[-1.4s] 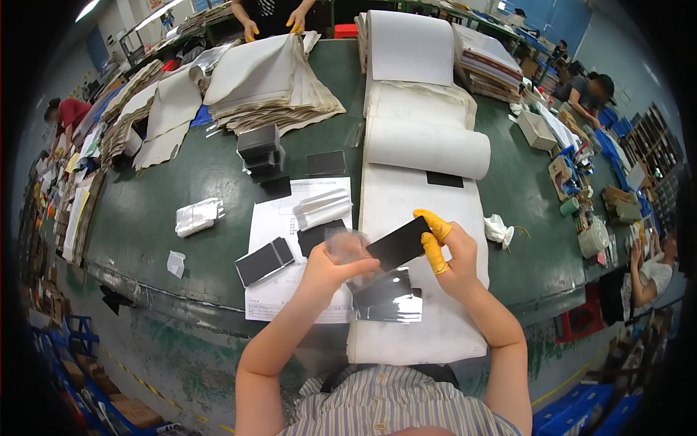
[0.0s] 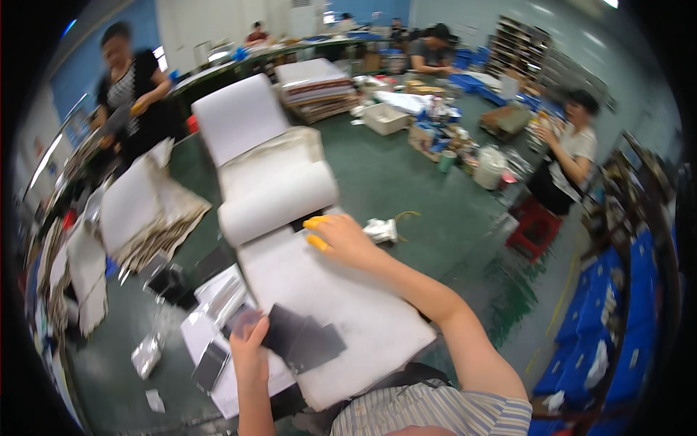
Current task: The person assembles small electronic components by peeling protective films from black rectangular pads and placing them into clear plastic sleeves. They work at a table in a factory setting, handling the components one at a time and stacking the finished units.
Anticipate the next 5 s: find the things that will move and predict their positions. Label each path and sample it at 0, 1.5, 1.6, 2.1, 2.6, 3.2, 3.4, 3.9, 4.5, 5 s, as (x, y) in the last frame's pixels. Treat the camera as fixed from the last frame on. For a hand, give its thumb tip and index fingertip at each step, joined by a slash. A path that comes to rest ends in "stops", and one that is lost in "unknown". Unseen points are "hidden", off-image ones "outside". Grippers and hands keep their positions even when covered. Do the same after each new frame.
black rectangular pad: (307, 221) (296, 294) (297, 299) (312, 266) (347, 237) (326, 276) (323, 281) (305, 316) (292, 336) hidden
bunch of clear plastic sleeves: (246, 325) (243, 325) (245, 326) (252, 325) (278, 302) (284, 300) (281, 304) (277, 307) (265, 347) (293, 366)
left hand: (266, 323)/(256, 311) (265, 321)/(258, 308) (262, 325)/(261, 310) (249, 315)/(256, 308) (308, 309)/(299, 297) (315, 307)/(310, 299) (308, 309)/(303, 301) (303, 313)/(294, 300) (288, 353)/(269, 336) (312, 369)/(291, 349)
right hand: (311, 241)/(309, 227) (312, 284)/(299, 275) (312, 293)/(297, 281) (324, 265)/(325, 248) (382, 227)/(371, 216) (350, 255)/(340, 250) (342, 261)/(332, 258) (323, 295)/(309, 282) (338, 357)/(292, 307) (344, 364)/(318, 328)

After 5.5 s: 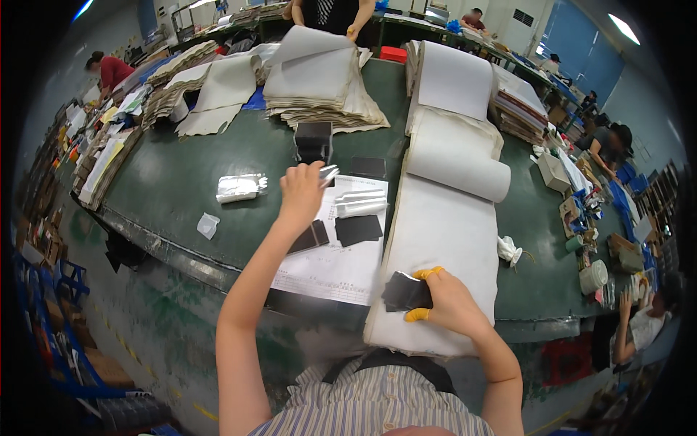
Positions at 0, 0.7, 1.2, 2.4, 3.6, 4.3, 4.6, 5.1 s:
stack of sleeved black pads: (407, 292) (415, 292) (428, 300) (304, 231) stops
bunch of clear plastic sleeves: (325, 174) (282, 206) (282, 206) (282, 206) (284, 202) (328, 268) hidden hidden
large white paper sheet: (443, 256) (443, 256) (443, 256) (443, 256) (443, 256) (441, 257) (441, 256) (450, 140)
left hand: (324, 184)/(322, 165) (405, 323)/(418, 261) (418, 306)/(422, 266) (318, 254)/(304, 212) (291, 218)/(278, 193) (327, 257)/(340, 263) (330, 309)/(345, 310) (338, 308)/(347, 308)
right hand: (411, 317)/(421, 279) (413, 315)/(421, 267) (426, 299)/(435, 238) (447, 319)/(456, 295) (443, 303)/(445, 294) (449, 357)/(452, 347) (469, 344)/(467, 339) (519, 180)/(514, 163)

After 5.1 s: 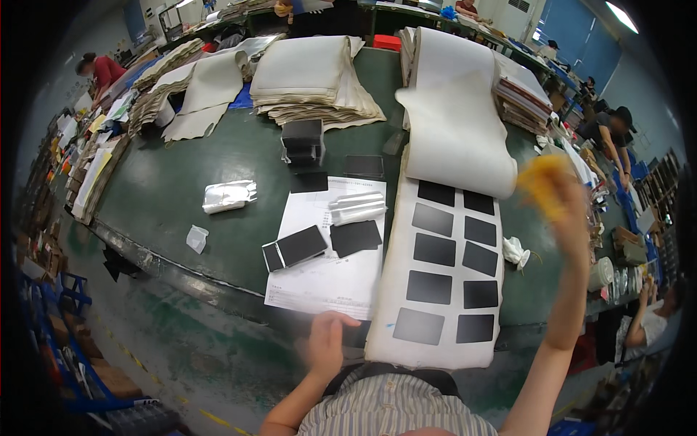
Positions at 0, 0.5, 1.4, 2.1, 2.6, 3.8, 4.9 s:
bunch of clear plastic sleeves: hidden hidden (346, 302) (391, 300) (390, 303) (376, 294) (381, 290)
large white paper sheet: (457, 136) (457, 143) (461, 168) stops
black rectangular pad: (419, 326) (419, 326) (424, 322) (454, 288) (462, 300) (425, 310) (441, 310)
black rectangular pad: (429, 288) (429, 288) (429, 288) (429, 288) (429, 288) (429, 288) (449, 267)
left hand: (338, 322)/(347, 322) (339, 317)/(343, 313) (361, 307)/(364, 305) (405, 312)/(407, 306) (414, 326)/(405, 313) (401, 313)/(392, 292) (396, 290)/(396, 277)
right hand: (536, 186)/(530, 165) (470, 167)/(474, 145) (447, 323)/(452, 312) (473, 292)/(465, 272) (476, 302)/(477, 274) (434, 322)/(441, 301) (465, 273)/(462, 263)

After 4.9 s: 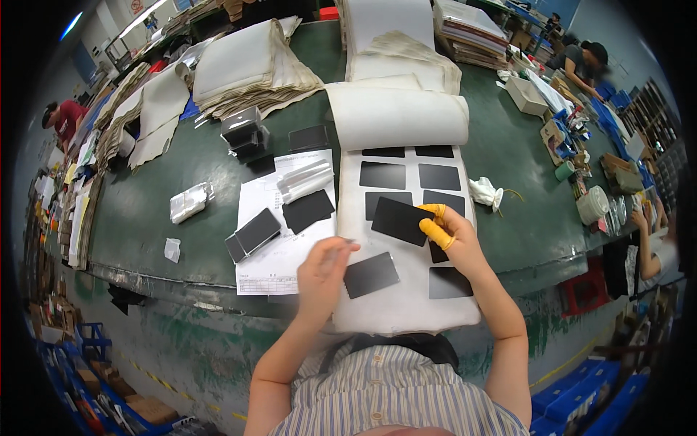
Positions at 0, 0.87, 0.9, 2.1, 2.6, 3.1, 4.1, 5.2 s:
bunch of clear plastic sleeves: (333, 259) (359, 266) (359, 266) (353, 269) (341, 261) (320, 265) (355, 266) (341, 255)
black rectangular pad: (402, 221) (452, 238) (452, 239) (411, 259) (389, 271) (397, 261) (397, 261) hidden
black rectangular pad: (450, 282) (450, 282) (450, 282) (450, 282) (450, 282) (455, 283) (453, 251) (387, 268)
black rectangular pad: (442, 250) (442, 250) (442, 250) (442, 250) (442, 250) (442, 250) (442, 250) (457, 244)
left hand: (350, 257)/(347, 243) (381, 279)/(378, 270) (383, 280)/(379, 271) (379, 279)/(375, 276) (367, 267)/(358, 254) (337, 249)/(337, 244) (393, 284)/(383, 274) (365, 264)/(362, 257)
right hand: (423, 225)/(420, 214) (465, 252)/(471, 214) (466, 250)/(471, 214) (429, 262)/(423, 237) (414, 293)/(413, 249) (464, 306)/(472, 272) (466, 263)/(472, 230) (458, 263)/(467, 224)

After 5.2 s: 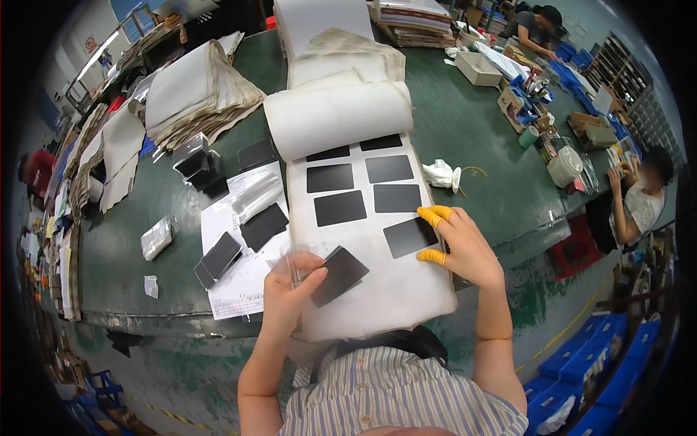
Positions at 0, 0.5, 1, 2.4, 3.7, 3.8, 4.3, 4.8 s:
bunch of clear plastic sleeves: (297, 267) (280, 261) (304, 267) (314, 273) (267, 259) (267, 258) (292, 263) (287, 269)
black rectangular pad: (411, 237) (405, 235) (416, 216) (344, 277) (331, 281) stops
black rectangular pad: (340, 208) (340, 208) (340, 208) (340, 208) (344, 187) (349, 194) (353, 218) (329, 244)
left hand: (323, 271)/(320, 264) (297, 262)/(302, 251) (316, 266)/(327, 264) (347, 283)/(343, 274) (285, 256)/(294, 249) (282, 254)/(291, 247) (321, 270)/(315, 257) (316, 270)/(315, 261)
right hand: (422, 254)/(424, 212) (427, 254)/(430, 222) (439, 224)/(442, 215) (368, 268)/(356, 239) (365, 189)/(367, 183) (370, 184)/(368, 185) (387, 202)/(370, 198) (360, 231)/(349, 217)

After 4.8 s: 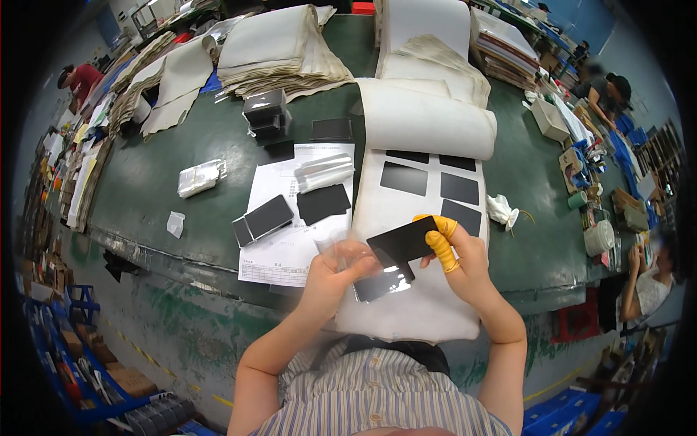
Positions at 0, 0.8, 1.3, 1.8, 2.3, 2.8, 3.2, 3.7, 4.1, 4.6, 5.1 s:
bunch of clear plastic sleeves: (341, 253) (341, 244) (343, 254) (332, 251) (345, 260) (349, 263) (353, 264) (355, 250) (348, 246) (357, 265) (365, 254)
black rectangular pad: (403, 242) (380, 253) (384, 278) (384, 278) (384, 278) (384, 278) hidden hidden hidden hidden hidden
black rectangular pad: (404, 179) (404, 179) (401, 171) (412, 165) (420, 224) (403, 244) (389, 274) (389, 277) (397, 275) stops
black rectangular pad: (461, 216) (461, 216) (461, 216) (461, 216) (461, 216) (461, 216) (461, 216) (461, 216) (460, 222) (470, 223) (467, 241)
left hand: (370, 262)/(371, 254) (367, 249)/(363, 239) (360, 246)/(370, 246) (333, 241)/(347, 237) (371, 265)/(363, 258) (376, 271)/(368, 262) (374, 269)/(372, 255) (380, 259)/(380, 252) (370, 249)/(364, 218) (362, 242)/(376, 238) (378, 254)/(386, 243)
right hand: (430, 239)/(422, 222) (404, 257)/(403, 236) (415, 198)/(425, 165) (425, 177)/(430, 170) (456, 202)/(444, 199) (426, 242)/(430, 216) (409, 264)/(406, 236) (462, 241)/(474, 203) (470, 241)/(477, 213) (492, 225)/(490, 221) (484, 238)/(476, 224)

